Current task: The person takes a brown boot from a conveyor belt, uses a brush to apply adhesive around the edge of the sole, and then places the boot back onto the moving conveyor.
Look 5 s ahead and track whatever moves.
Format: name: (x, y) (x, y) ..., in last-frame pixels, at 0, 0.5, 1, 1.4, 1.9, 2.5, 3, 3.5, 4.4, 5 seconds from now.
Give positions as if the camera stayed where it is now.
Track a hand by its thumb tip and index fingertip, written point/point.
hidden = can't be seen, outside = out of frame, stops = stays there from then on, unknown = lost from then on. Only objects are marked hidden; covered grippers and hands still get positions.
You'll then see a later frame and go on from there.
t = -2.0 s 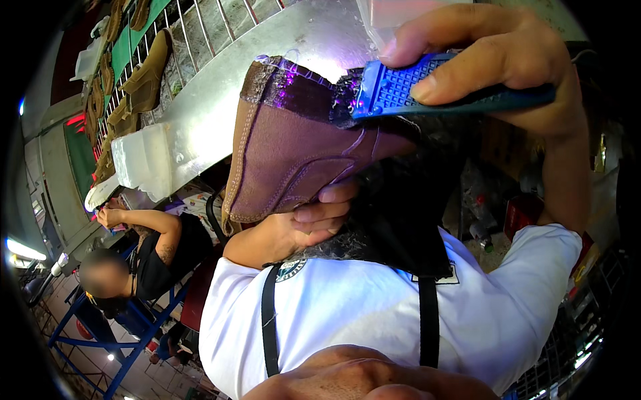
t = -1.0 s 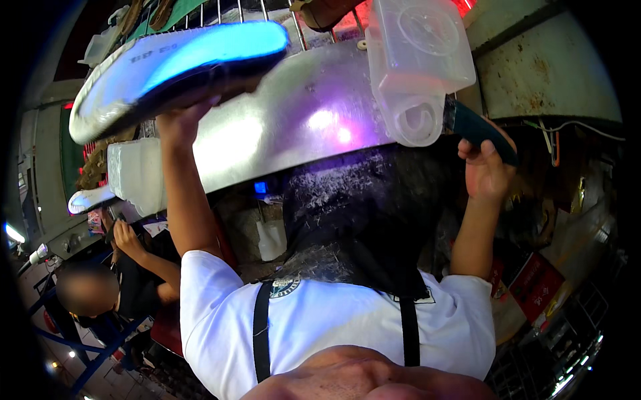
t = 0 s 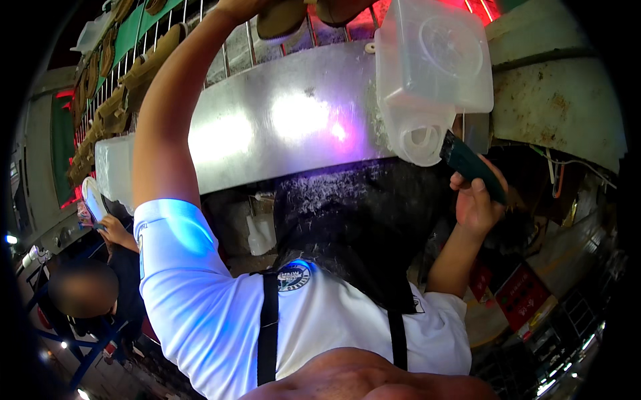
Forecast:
brown boot: (281, 17) (280, 30) stops
blue-green glue brush: (473, 166) (447, 166) (429, 175) (425, 177) (346, 72) (449, 151) (449, 160) (446, 144) (442, 148) (442, 143)
left hand: outside (250, 78)/(255, 63) (245, 75)/(250, 63) (245, 75)/(251, 63) (250, 74)/(256, 62) (252, 72)/(258, 61) (248, 73)/(251, 61) (315, 177)/(314, 148) (331, 181)/(326, 148) (343, 160)/(339, 127)
right hand: (479, 180)/(479, 151) (441, 173)/(446, 156) (431, 184)/(432, 169) (427, 174)/(436, 159) (335, 76)/(351, 69) (471, 156)/(462, 130) (449, 170)/(454, 150) (446, 155)/(454, 126) stops

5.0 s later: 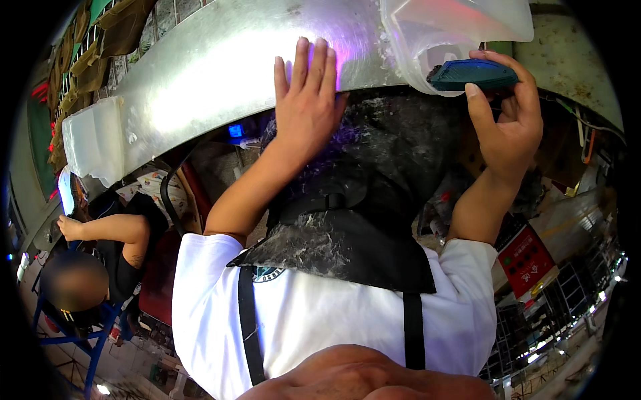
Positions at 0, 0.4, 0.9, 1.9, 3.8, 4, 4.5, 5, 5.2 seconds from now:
blue-green glue brush: (473, 74) (476, 79) (478, 75) (476, 79) (473, 70) (464, 72) (463, 68) (459, 64) (466, 64)
left hand: (339, 97)/(334, 58) (317, 101)/(319, 98) (311, 119)/(315, 95) outside (308, 58)/(311, 62) (310, 60)/(312, 63) (304, 59)/(307, 60) (296, 58)/(300, 56) (297, 59)/(300, 55)
right hand: (472, 86)/(490, 55) (474, 87)/(490, 59) (476, 85)/(492, 57) (478, 88)/(497, 63) (477, 78)/(491, 47) (470, 78)/(481, 47) (463, 79)/(477, 40) (453, 82)/(470, 40) (452, 81)/(472, 42)

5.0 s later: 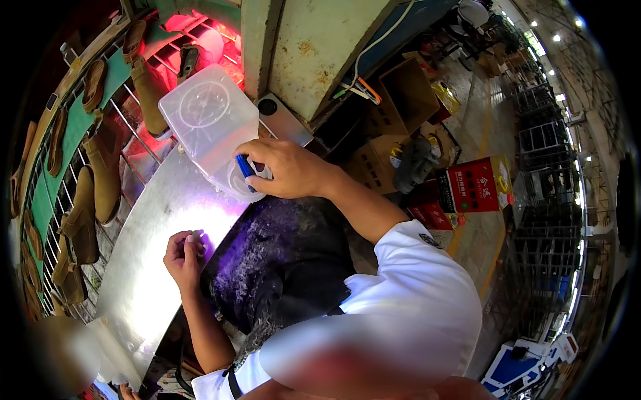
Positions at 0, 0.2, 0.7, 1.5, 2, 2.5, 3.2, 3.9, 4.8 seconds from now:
blue-green glue brush: (245, 170) (248, 166) (264, 170) (263, 180) (260, 164) (262, 163) (265, 233) (222, 235) (212, 220)
brown boot: (68, 275) (68, 275) (68, 275) (55, 263) (101, 292) (144, 272) (190, 279) stops
left hand: (189, 237)/(191, 233) (190, 237)/(190, 233) (79, 267)/(71, 263) (65, 259)/(47, 259) (130, 267)/(98, 263) (183, 269)/(154, 248) (200, 297)/(183, 292) (210, 287)/(189, 301) (213, 300)/(198, 305)
right hand: (252, 182)/(237, 152) (252, 182)/(238, 152) (271, 173)/(258, 150) (271, 185)/(254, 164) (255, 168)/(258, 155) (259, 173)/(256, 160) (267, 208)/(256, 216) (227, 244)/(215, 235) (210, 232)/(205, 220)

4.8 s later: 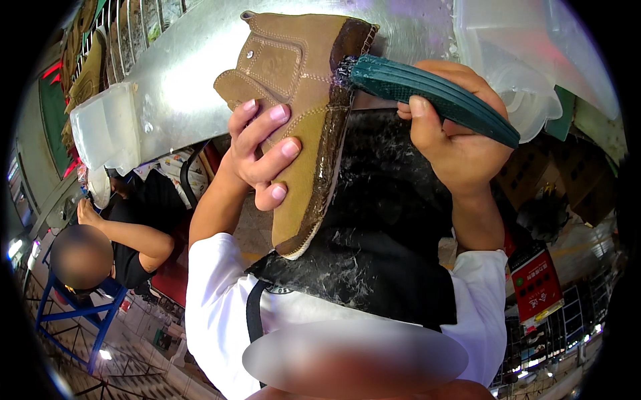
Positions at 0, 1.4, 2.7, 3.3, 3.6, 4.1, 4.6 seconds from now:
blue-green glue brush: (429, 93) (433, 104) (407, 276) (463, 308) (492, 341) (521, 386) (577, 326)
brown boot: (301, 120) (300, 122) (325, 162) (367, 159) (393, 160) (456, 128) (490, 30)
left hand: (305, 164)/(284, 182) (295, 172)/(293, 180) (321, 145)/(322, 165) (350, 130)/(377, 139) (367, 126)/(411, 116) (400, 116)/(476, 42) (432, 83)/outside
right hand: (406, 101)/(418, 80) (419, 117)/(417, 91) (398, 275)/(414, 256) (445, 320)/(469, 286) (470, 344)/(497, 316) (513, 382)/(556, 366) unknown

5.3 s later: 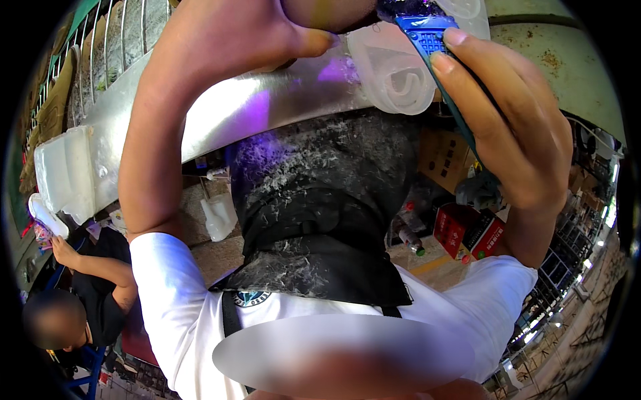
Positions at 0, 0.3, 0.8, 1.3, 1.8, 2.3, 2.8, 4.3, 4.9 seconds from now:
blue-green glue brush: (441, 65) (489, 47) (408, 38) (415, 73) (432, 94) (426, 129) (385, 187) (399, 173) (397, 168)
brown boot: (329, 14) (298, 11) (251, 31) (252, 19) (226, 21) (244, 95) (279, 149) stops
left hand: (330, 36)/outside (296, 44)/outside (278, 31)/outside (268, 42)/outside (245, 53)/outside (225, 96)/(199, 26) (265, 166)/(264, 71) (278, 177)/(270, 71) (280, 163)/(260, 72)
right hand: (459, 92)/(444, 51) (478, 59)/(481, 16) (390, 20)/outside (413, 90)/(416, 65) (425, 100)/(428, 86) (438, 122)/(426, 114) (383, 200)/(384, 163) (391, 173)/(398, 147) (387, 181)/(392, 154)

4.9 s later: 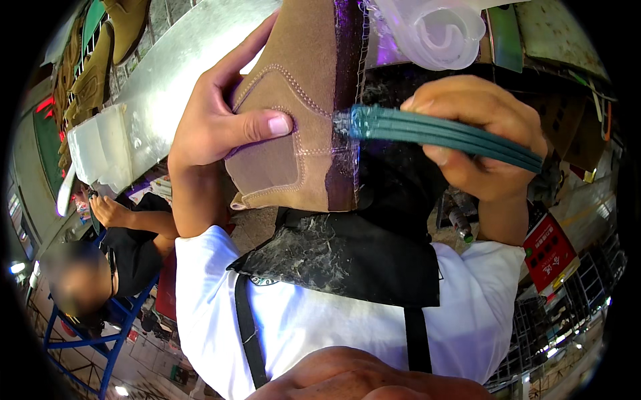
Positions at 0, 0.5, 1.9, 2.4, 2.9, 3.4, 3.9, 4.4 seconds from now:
blue-green glue brush: (439, 132) (431, 165) (483, 200) (564, 178) (580, 152) (557, 139) (496, 56) (454, 203)
brown boot: (301, 110) (295, 108) (289, 97) (255, 73) (235, 96) (257, 112) (276, 119) (257, 128)
left hand: (289, 123)/(276, 28) (278, 104)/(272, 20) (242, 24)/(267, 4) (183, 24)/(241, 7) (210, 111)/(272, 106) (253, 130)/(312, 132) (191, 83)/(238, 33) (203, 117)/(214, 13)
right hand: (425, 149)/(432, 113) (422, 172)/(430, 132) (486, 218)/(478, 157) (552, 184)/(542, 87) (581, 125)/(567, 39) (537, 138)/(524, 68) (553, 85)/(506, 41) (450, 205)/(462, 165)

